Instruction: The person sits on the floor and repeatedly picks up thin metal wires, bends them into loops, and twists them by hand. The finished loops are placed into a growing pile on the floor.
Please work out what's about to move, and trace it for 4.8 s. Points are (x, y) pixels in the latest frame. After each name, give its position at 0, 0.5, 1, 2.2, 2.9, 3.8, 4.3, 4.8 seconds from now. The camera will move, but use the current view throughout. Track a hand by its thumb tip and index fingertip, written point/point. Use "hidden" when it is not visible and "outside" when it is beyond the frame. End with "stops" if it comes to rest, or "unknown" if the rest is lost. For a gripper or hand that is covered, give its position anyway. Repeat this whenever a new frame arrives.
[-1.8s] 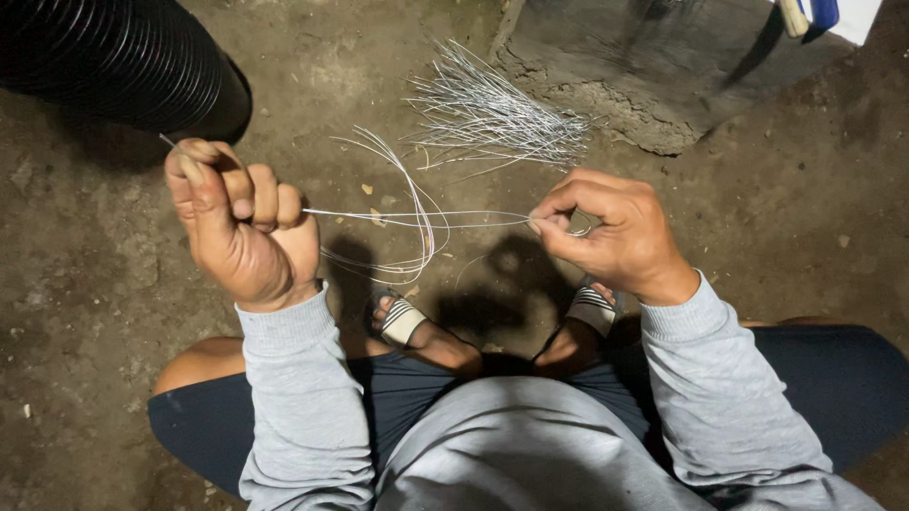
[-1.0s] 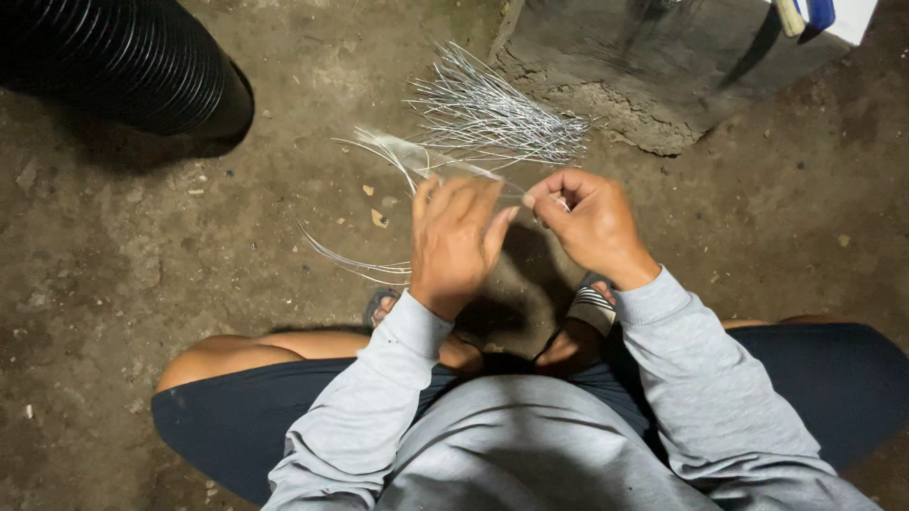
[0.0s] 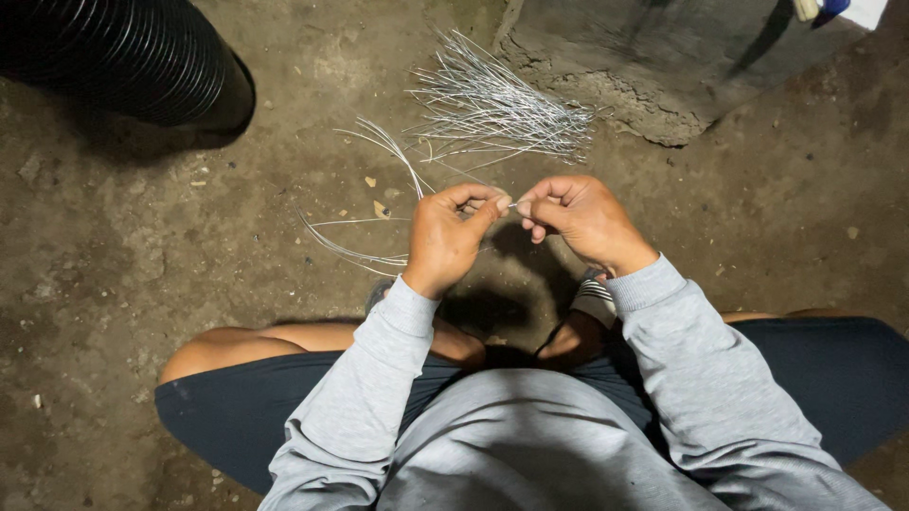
thin silver wire: (480, 202) (502, 215) (518, 208) (538, 222) (535, 240) (523, 242) (517, 237) (551, 187)
left hand: (502, 202)/(502, 198) (505, 212)/(497, 216) (519, 232)/(514, 244) (541, 242)/(534, 256) (539, 259)/(534, 260) (517, 254)/(519, 234) (497, 247)/(495, 242) (452, 217)/(449, 193)
right hand: (526, 208)/(522, 213) (520, 218)/(519, 220) (552, 247)/(548, 219) (567, 263)/(565, 246) (556, 261)/(549, 258) (550, 261)/(556, 255) (617, 245)/(620, 242) (679, 177)/(674, 183)

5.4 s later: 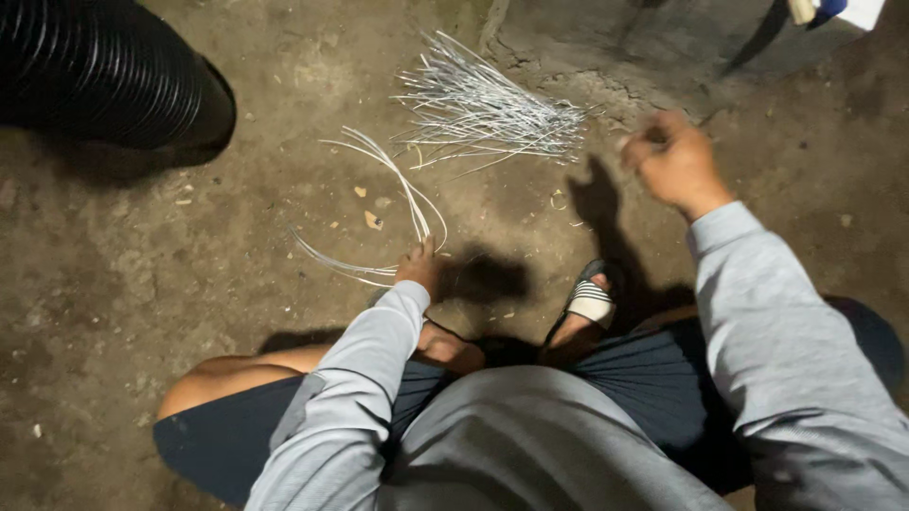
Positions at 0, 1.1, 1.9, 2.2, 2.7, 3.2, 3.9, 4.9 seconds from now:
thin silver wire: hidden (448, 202) (503, 278) (492, 301) (463, 343) (456, 221) (458, 216) (410, 257)
left hand: (440, 267)/(448, 253) (454, 200)/(447, 205) (374, 214)/(313, 171) (337, 190)/(339, 167) (377, 196)/(387, 175) (448, 232)/(452, 214) (441, 218)/(457, 206) (288, 192)/(311, 175)
right hand: (623, 142)/(635, 133) (534, 197)/(529, 197) (561, 173)/(554, 146) (529, 203)/(520, 178) (471, 302)/(464, 302) (484, 222)/(483, 185) (478, 225)/(477, 190) (484, 265)/(490, 258)

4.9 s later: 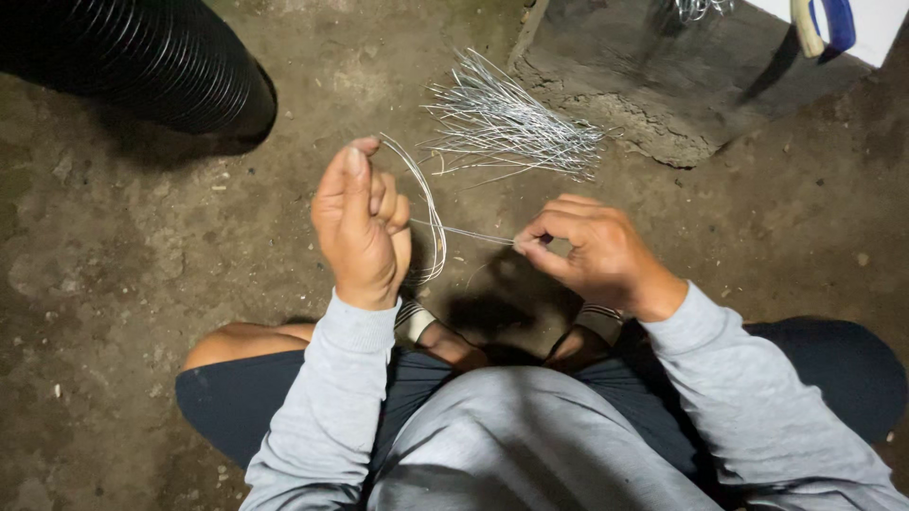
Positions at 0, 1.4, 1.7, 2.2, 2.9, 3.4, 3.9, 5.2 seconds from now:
thin silver wire: (454, 231) (460, 221) (512, 184) (504, 214) (495, 217) (514, 220) (521, 222) (524, 236)
left hand: (354, 159)/(375, 147) (303, 166)/(334, 160) (380, 177)/(346, 155) (531, 241)/(523, 226) (517, 234)/(517, 231) (522, 239)/(515, 245) (523, 238)/(521, 254) (525, 250)/(519, 251)
right hand: (521, 248)/(527, 241) (589, 242)/(587, 235) (579, 218)/(577, 220) (550, 241)/(549, 240) (542, 238)/(536, 245) (536, 244)/(534, 251) (550, 258)/(545, 238) (547, 260)/(539, 254)

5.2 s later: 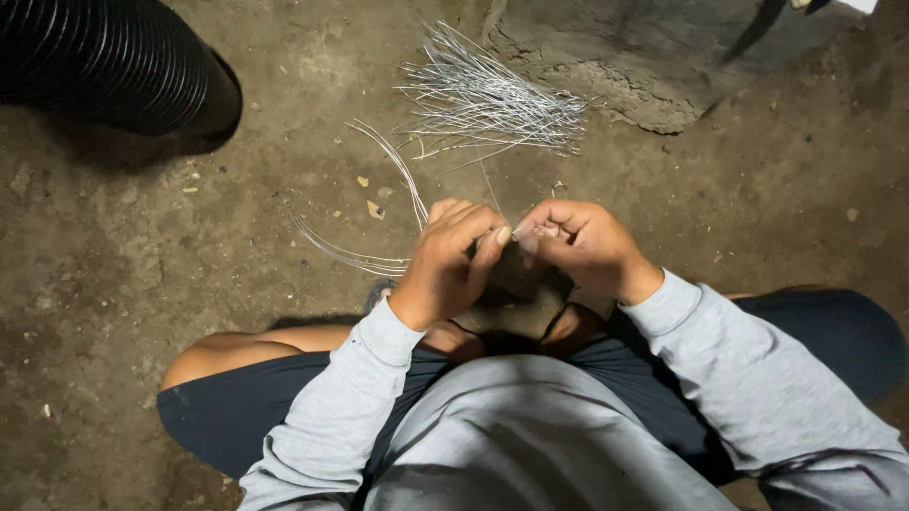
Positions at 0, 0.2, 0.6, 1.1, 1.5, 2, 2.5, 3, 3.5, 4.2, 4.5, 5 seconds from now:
thin silver wire: (503, 221) (504, 225) (500, 226) (509, 232) (512, 227) (547, 214) (569, 202) (559, 113) hidden hidden hidden hidden
left hand: (504, 236)/(497, 237) (509, 237)/(499, 238) (504, 244)/(504, 253) (499, 238)/(498, 203) (506, 237)/(495, 226) (490, 237)/(482, 238) (483, 240)/(471, 238) (381, 164)/(379, 170) (426, 281)/(426, 272) (431, 264)/(431, 265) (420, 249)/(419, 248) (421, 239)/(423, 235)
right hand: (528, 244)/(520, 238) (527, 238)/(520, 245) (519, 251)/(521, 243) (526, 240)/(522, 231) (534, 244)/(549, 243) (653, 183)/(660, 194) (689, 155)/(684, 164) (654, 103)/(658, 112) (634, 122)/(661, 99) (538, 227)/(531, 190) (534, 233)/(523, 197) (529, 241)/(521, 209)

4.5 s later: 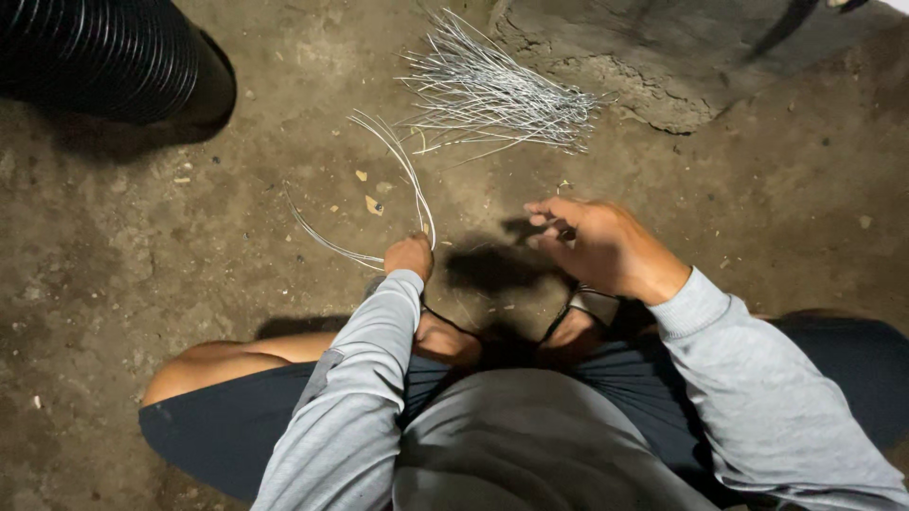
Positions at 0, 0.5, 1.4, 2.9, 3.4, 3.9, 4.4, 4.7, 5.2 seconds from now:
thin silver wire: hidden (424, 238) (373, 165) (478, 210) (452, 280) (493, 211) (493, 212) (447, 260) (433, 243)
left hand: (420, 246)/(419, 244) (422, 237)/(424, 233) (365, 157)/(354, 159) (323, 172)/(330, 148) (410, 185)/(422, 169) (486, 226)/(493, 212) (484, 229)/(491, 215) (404, 174)/(426, 160) (350, 168)/(374, 156)
right hand: (541, 245)/(531, 206) (536, 255)/(529, 220) (527, 246)/(522, 211) (509, 233)/(495, 215) (476, 274)/(474, 267) (504, 208)/(509, 182) (504, 211)/(504, 192) (465, 266)/(464, 237) (484, 263)/(486, 260)

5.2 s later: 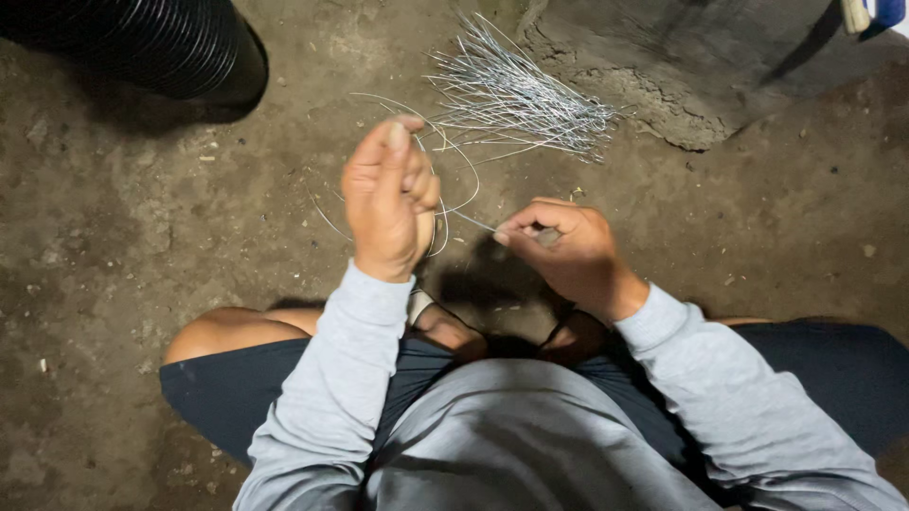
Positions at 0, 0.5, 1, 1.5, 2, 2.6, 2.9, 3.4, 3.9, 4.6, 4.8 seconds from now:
thin silver wire: (462, 216) (450, 212) (451, 213) (464, 182) (479, 191) (497, 212) (498, 214) (521, 211) (534, 225) (532, 242) (523, 203)
left hand: (395, 136)/(417, 127) (282, 129)/(310, 125) (251, 139)/(285, 140) (325, 129)/(323, 101) (532, 218)/(523, 201) (518, 210)/(521, 204) (519, 211)/(521, 207) (521, 223)/(509, 234) (532, 224)/(526, 227) (522, 242)/(523, 255) (532, 229)/(529, 242)
right hand: (506, 240)/(508, 238) (561, 228)/(565, 220) (574, 225)/(573, 219) (568, 211)/(560, 213) (550, 211)/(549, 212) (544, 217)/(534, 218) (542, 218)/(535, 221) (542, 229)/(545, 224) (550, 232)/(545, 234) (551, 270)/(546, 258) (554, 252)/(551, 233)

